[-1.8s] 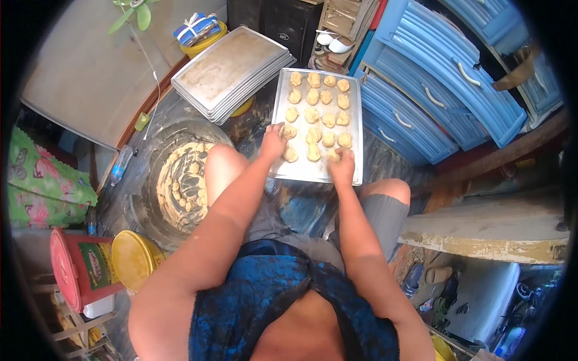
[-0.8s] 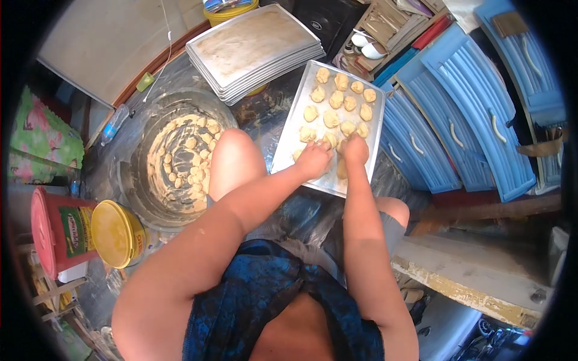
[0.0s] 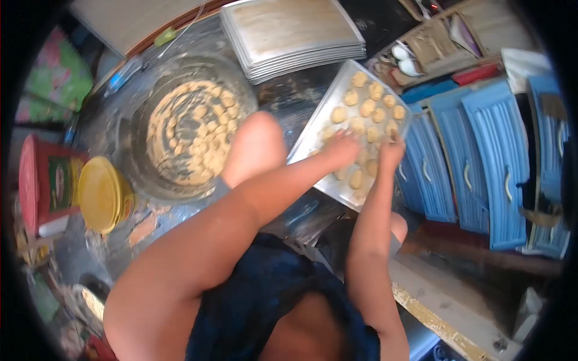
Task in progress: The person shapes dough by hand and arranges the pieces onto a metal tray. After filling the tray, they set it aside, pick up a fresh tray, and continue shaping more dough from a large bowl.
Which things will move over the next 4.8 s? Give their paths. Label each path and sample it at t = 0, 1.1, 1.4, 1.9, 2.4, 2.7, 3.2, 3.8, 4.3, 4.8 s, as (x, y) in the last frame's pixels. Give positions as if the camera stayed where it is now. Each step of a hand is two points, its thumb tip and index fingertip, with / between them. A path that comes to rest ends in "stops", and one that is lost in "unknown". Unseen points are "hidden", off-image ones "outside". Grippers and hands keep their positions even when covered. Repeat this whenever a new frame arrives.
handful of dough pieces: hidden hidden hidden (159, 135) (168, 129) (178, 104) (309, 62) (321, 59) (322, 57) (306, 47)
dough ball: hidden hidden hidden hidden (207, 111) (368, 167) (373, 186) hidden hidden hidden
left hand: (355, 151)/(357, 147) (205, 142)/(203, 142) (190, 146)/(186, 143) (155, 140)/(159, 132) (175, 136)/(167, 127) (178, 107)/(171, 100) (307, 66)/(296, 54) (322, 57)/(314, 51) (324, 55)/(316, 50) (307, 45)/(297, 41)
right hand: (385, 136)/(393, 133) (190, 137)/(190, 135) (188, 136)/(190, 131) (172, 143)/(172, 130) (204, 121)/(200, 106) (361, 174)/(373, 164) (372, 184)/(378, 175) (371, 142)/(381, 132) (377, 116)/(383, 108) (314, 134)/(305, 133)

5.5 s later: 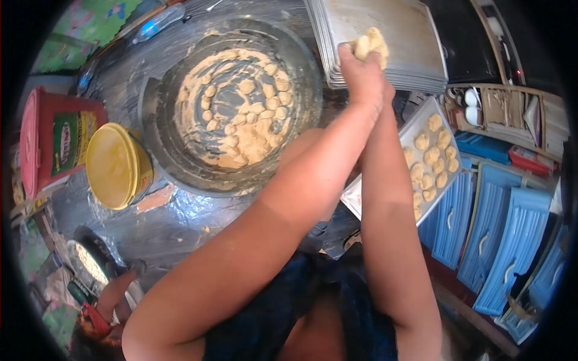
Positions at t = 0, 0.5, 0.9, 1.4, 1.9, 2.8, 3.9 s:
metal baking tray: (387, 34) (384, 37) (421, 44) (431, 165) (408, 174) (407, 176) (417, 170)
handful of dough pieces: (371, 46) (345, 38) (337, 33) (392, 65) (430, 130) (430, 137) (415, 158)
left hand: (377, 51)/(359, 42) (351, 43)/(333, 37) (343, 37)/(323, 30) (399, 71)/(382, 53) (438, 134)/(432, 117) (437, 141)/(431, 126) (441, 125)/(435, 110)
right hand: (374, 66)/(368, 74) (376, 80)/(379, 83) (451, 71)/(458, 73) (451, 228)/(448, 212) (421, 221)/(419, 218) (428, 218)/(440, 220) (420, 127)/(443, 113)

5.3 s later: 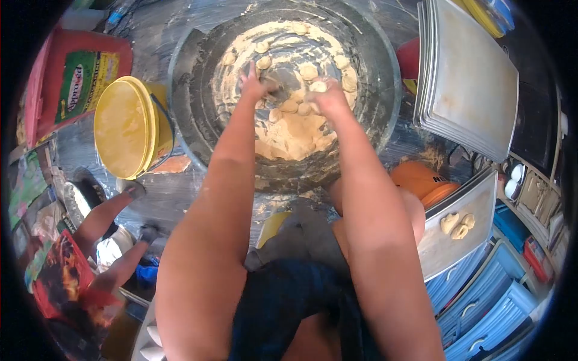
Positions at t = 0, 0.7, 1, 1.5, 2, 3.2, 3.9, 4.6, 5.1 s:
handful of dough pieces: (316, 88) (322, 115) (323, 125) (294, 97) (357, 76) (438, 248) stops
large handful of dough pieces: hidden hidden hidden hidden hidden hidden hidden (332, 100) (339, 112)
left hand: (274, 83)/(253, 62) (325, 139)/(325, 107) (316, 138)/(316, 123) (287, 103)/(276, 96) (255, 97)/(241, 83) (462, 233)/(471, 219) (259, 115)/(264, 85) (335, 81)/(322, 59) (331, 111)/(339, 96)
right hand: (308, 92)/(319, 78) (333, 125)/(338, 117) (333, 126)/(339, 120) (307, 108)/(314, 91) (345, 96)/(363, 78) (456, 252)/(468, 248) (330, 131)/(338, 104) (332, 125)/(345, 109) (338, 121)/(354, 109)

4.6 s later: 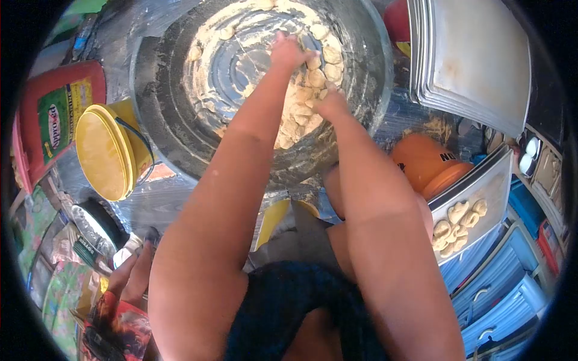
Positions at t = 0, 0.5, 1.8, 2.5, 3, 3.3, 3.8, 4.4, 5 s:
large handful of dough pieces: (314, 77) (325, 88) (255, 106) (229, 118) (226, 106) (223, 128) (473, 299) (448, 240) hidden
dough ball: hidden hidden hidden hidden hidden hidden hidden (480, 219) (498, 182)
left hand: (314, 54)/(296, 33) (316, 88)/(323, 70) (217, 92)/(223, 74) (221, 124)/(198, 100) (210, 120)/(192, 98) (219, 118)/(204, 87) (480, 300)/(493, 281) (477, 231)/(485, 215) (497, 187)/(505, 181)
right hand: (317, 106)/(330, 84) (323, 99)/(341, 83) (265, 102)/(251, 97) (262, 159)/(280, 112) (279, 144)/(304, 98) (244, 197)/(249, 136) (463, 310)/(487, 290) (462, 248)/(475, 240) (497, 199)/(501, 198)

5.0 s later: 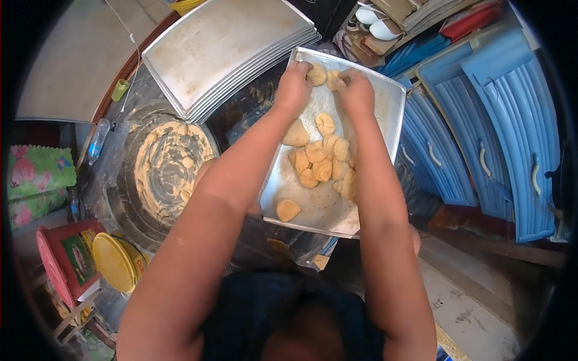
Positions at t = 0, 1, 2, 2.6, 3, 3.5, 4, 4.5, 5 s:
dough ball: (335, 80) (359, 87) stops
dough ball: (324, 124) (384, 102) (381, 93) stops
dough ball: (295, 134) hidden (310, 108) (311, 94) (313, 97) stops
dough ball: hidden (332, 145) (332, 145) (332, 145) (331, 143) (336, 109) stops
dough ball: hidden hidden hidden hidden hidden (347, 157) (357, 110) stops
dough ball: hidden hidden hidden hidden hidden hidden (361, 170) (382, 127) (377, 118)
left hand: (308, 80)/(310, 67) (340, 93)/(346, 83) (305, 127)/(309, 116) (309, 96)/(312, 94) (309, 104)/(310, 92) (321, 102)/(323, 90) (331, 117)/(337, 111) (343, 138)/(348, 125) (304, 159)/(312, 145)
right hand: (335, 83)/(342, 78) (380, 104)/(382, 94) (371, 95)/(381, 79) (355, 95)/(364, 81) (331, 148)/(333, 136) (347, 136)/(353, 128) (361, 112)/(363, 105) (381, 127)/(384, 120) (325, 174)/(327, 157)

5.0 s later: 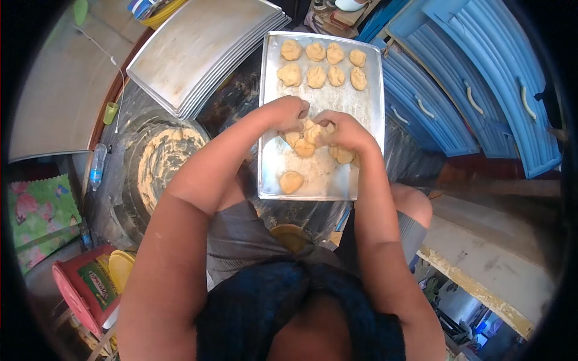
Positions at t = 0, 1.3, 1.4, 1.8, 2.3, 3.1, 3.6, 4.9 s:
dough ball: (315, 134) (318, 107) stops
dough ball: hidden (335, 129) (340, 123) (338, 102) stops
dough ball: hidden hidden hidden (345, 149) (361, 100) (359, 106) stops
dough ball: hidden hidden hidden (362, 156) (362, 156) hidden hidden (365, 168)
left hand: (295, 129)/(301, 115) (309, 104)/(311, 100) (313, 108)/(315, 106) (313, 104)/(315, 96) (294, 138)/(296, 124) (295, 128)/(292, 117) (298, 133)/(294, 120) (308, 174)/(309, 167)
right hand: (319, 138)/(317, 122) (331, 133)/(335, 118) (333, 135)/(334, 117) (343, 120)/(349, 104) (365, 110)/(369, 97) (328, 143)/(319, 132) (329, 152)/(330, 130) (358, 171)/(362, 153)

